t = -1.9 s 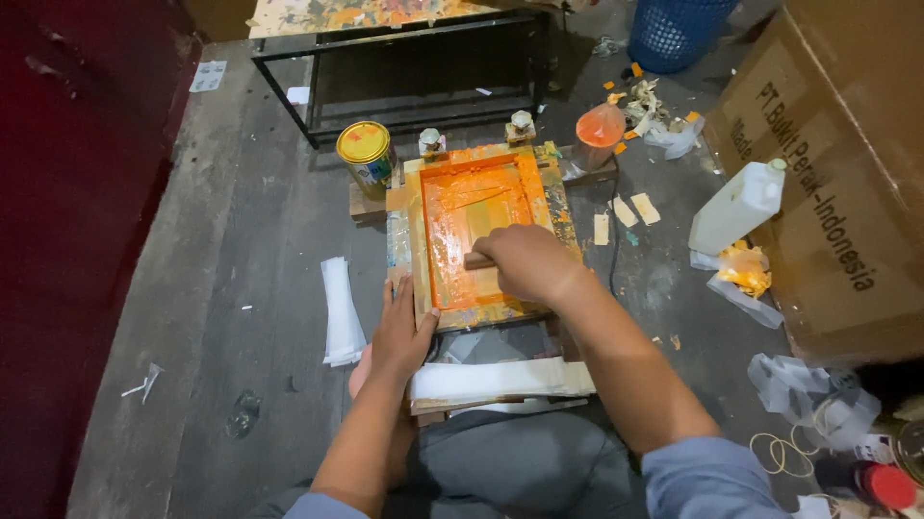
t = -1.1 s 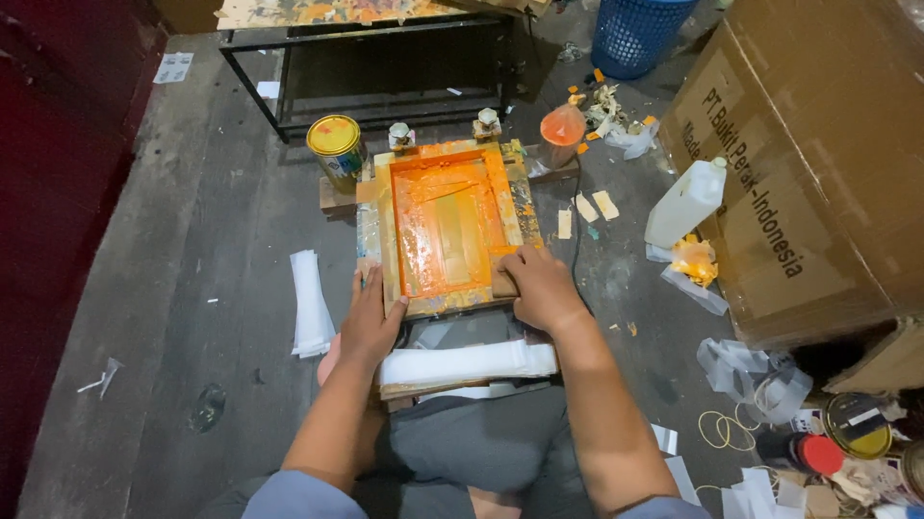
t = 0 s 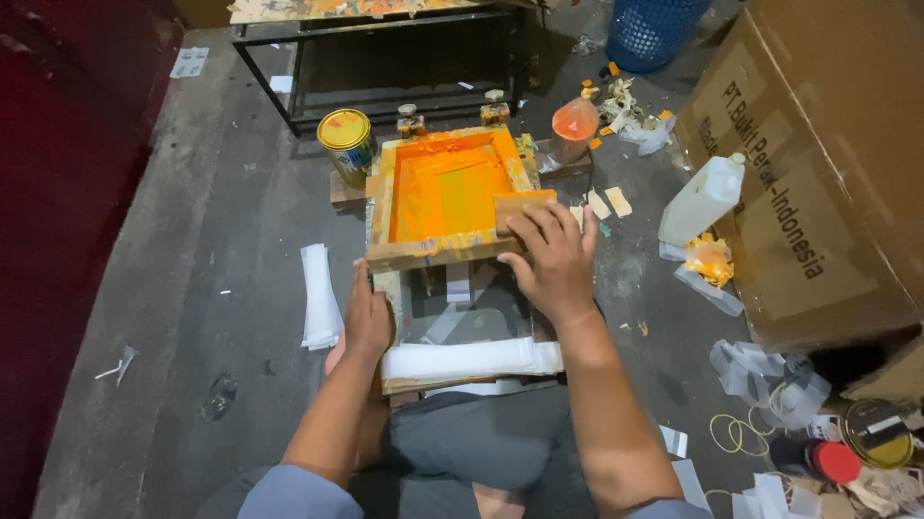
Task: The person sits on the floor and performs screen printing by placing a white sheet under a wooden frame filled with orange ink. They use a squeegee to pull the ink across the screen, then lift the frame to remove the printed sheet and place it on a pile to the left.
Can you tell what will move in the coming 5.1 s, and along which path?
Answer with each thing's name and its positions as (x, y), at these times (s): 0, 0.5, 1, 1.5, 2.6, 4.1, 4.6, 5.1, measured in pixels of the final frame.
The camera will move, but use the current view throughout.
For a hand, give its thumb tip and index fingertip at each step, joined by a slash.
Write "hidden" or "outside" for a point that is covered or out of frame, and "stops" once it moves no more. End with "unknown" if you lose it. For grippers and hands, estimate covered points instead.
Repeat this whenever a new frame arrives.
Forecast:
wooden screen frame with orange ink: (449, 195) (446, 175) (451, 179) (451, 186) (460, 219) stops
wooden squeegee: (524, 213) (525, 181) (526, 188) (526, 202) (520, 263) stops
translucent white strip: (458, 283) (458, 283) (461, 268) (469, 305) (442, 291) (461, 301) (471, 316) (476, 314)
left hand: (377, 291)/(362, 261) (431, 290)/(433, 265) (448, 313)/(453, 305) (422, 343)/(431, 324) (403, 342)/(362, 325) (438, 369)/(424, 360) (438, 376)/(428, 370) (441, 376)/(429, 373)
right hand: (504, 255)/(511, 222) (496, 221)/(508, 180) (497, 230)/(509, 190) (504, 243)/(511, 207) (513, 298)/(494, 259) (449, 301)/(448, 312) (486, 265)/(474, 263) (488, 257)/(482, 264)

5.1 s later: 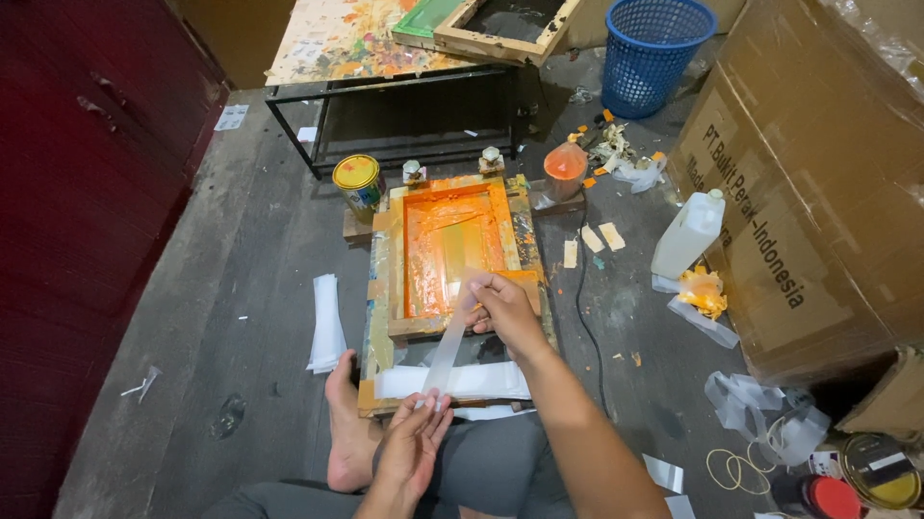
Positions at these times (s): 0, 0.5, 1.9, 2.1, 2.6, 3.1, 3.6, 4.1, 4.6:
translucent white strip: (453, 334) (455, 344) (440, 315) (441, 314) (443, 333) (430, 359) (367, 376) (324, 324) (329, 319)
left hand: (432, 400)/(421, 397) (431, 405)/(427, 395) (419, 380)/(409, 367) (420, 385)/(412, 373) (420, 398)/(412, 385) (402, 420)/(394, 404) (319, 431)/(323, 416) (301, 378)/(300, 367) (332, 364)/(329, 353)
right hand: (473, 285)/(469, 292) (467, 286)/(464, 277) (431, 369)/(408, 346) (438, 362)/(416, 341) (450, 335)/(436, 321) (461, 306)/(458, 305) (411, 345)/(408, 340) (333, 287)/(331, 281) (321, 287)/(317, 274)

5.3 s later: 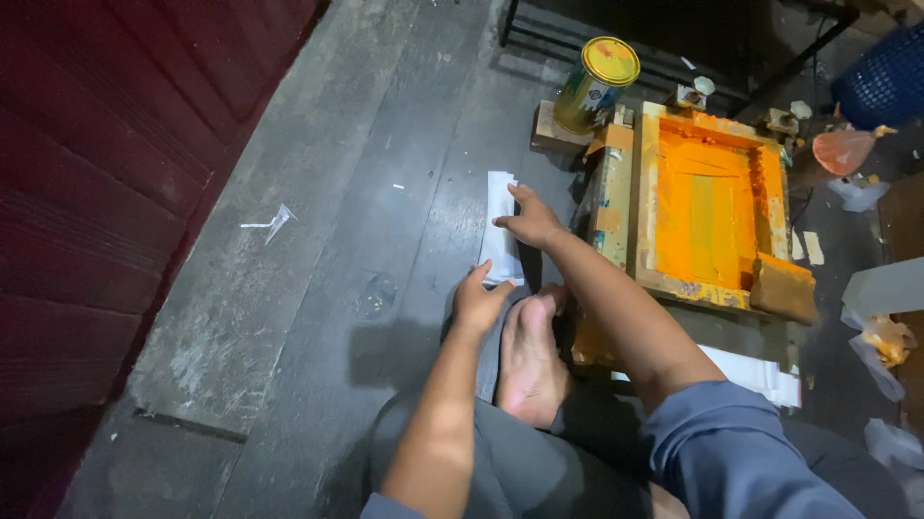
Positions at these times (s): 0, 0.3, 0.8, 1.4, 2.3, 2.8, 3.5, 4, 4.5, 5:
translucent white strip: hidden hidden hidden (695, 361) (709, 340) (755, 273) (730, 316) (751, 357) (765, 357) (767, 350)
left hand: (513, 281)/(489, 263) (510, 280)/(487, 244) (586, 345)/(588, 305) (644, 356)/(639, 326) (653, 326)/(658, 310) (824, 277)/(727, 230) (714, 386)/(713, 347) (719, 416)/(725, 398) (746, 404)/(735, 404) (727, 403)/(724, 383)
right hand: (496, 219)/(510, 186) (512, 224)/(518, 186) (737, 307)/(734, 263) (735, 382)/(727, 348) (765, 361)/(756, 353) (780, 338)/(776, 314) (757, 336)/(749, 312) (788, 312)/(789, 309) (806, 300)/(806, 295) (821, 301)/(816, 295)

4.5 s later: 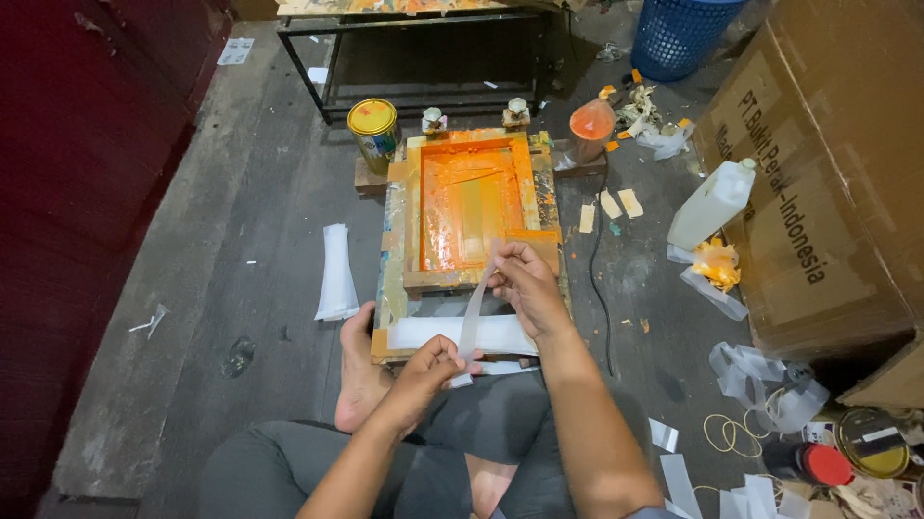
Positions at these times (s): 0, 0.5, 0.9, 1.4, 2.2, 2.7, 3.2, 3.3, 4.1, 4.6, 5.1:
wooden screen frame with orange ink: (472, 209) (472, 209) (472, 209) (472, 209) (472, 209) (472, 209) (471, 202) (469, 195) (461, 149) stops
wooden squeegee: (534, 249) (534, 249) (534, 249) (534, 249) (534, 249) (534, 249) (532, 246) (533, 233) (536, 147) stops
translucent white strip: (474, 316) (482, 310) (480, 311) (445, 276) (464, 317) (452, 316) (425, 344) (418, 350) (465, 215) (470, 195) (478, 198)
left hand: (464, 359)/(453, 361) (461, 363)/(464, 347) (456, 361)/(457, 334) (433, 340)/(427, 311) (441, 368)/(441, 339) (434, 366)/(433, 337) (419, 379)/(417, 347) (417, 381)/(415, 351) (464, 282)/(460, 257) (465, 274)/(469, 263) (474, 285)/(486, 266)
right hand: (496, 260)/(501, 255) (504, 258)/(504, 253) (502, 258)/(500, 259) (447, 333)/(436, 307) (488, 270)/(493, 266) (509, 269)/(513, 229) (504, 278)/(510, 247) (503, 262)/(514, 238) (499, 179)/(522, 146) stops

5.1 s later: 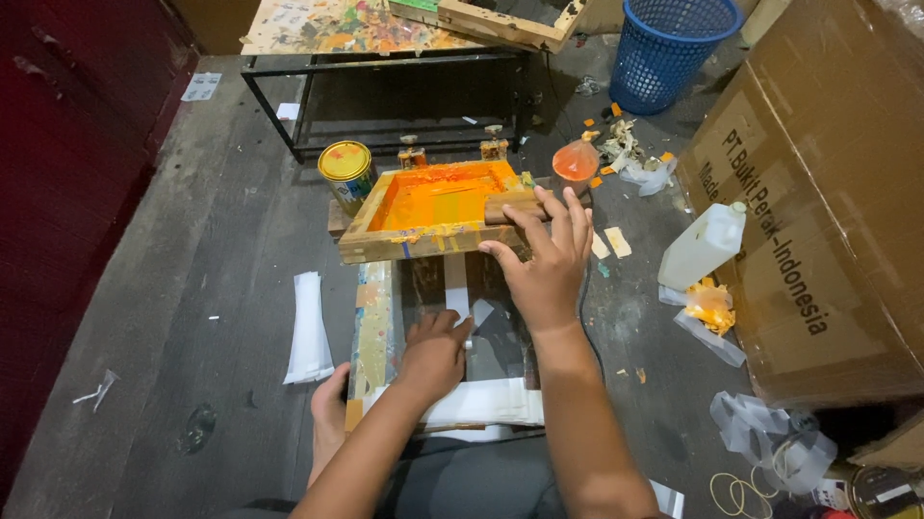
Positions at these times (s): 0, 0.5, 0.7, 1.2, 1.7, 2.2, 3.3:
wooden screen frame with orange ink: (437, 208) (439, 209) (442, 216) (444, 247) (449, 261) stops
wooden squeegee: (518, 208) (518, 212) (516, 227) (508, 278) (506, 304) (503, 305) (453, 249)
translucent white strip: (456, 293) (458, 299) (444, 334) stops
left hand: (457, 348)/(470, 324) (459, 344)/(462, 327) (413, 333)/(392, 314) (398, 327)/(371, 298) (400, 342)/(380, 308) stops
right hand: (481, 244)/(508, 211) (482, 250)/(508, 212) (482, 266)/(508, 215) (491, 328)/(485, 257) (495, 350)/(466, 278) (498, 348)/(489, 278) (455, 252)/(444, 245)

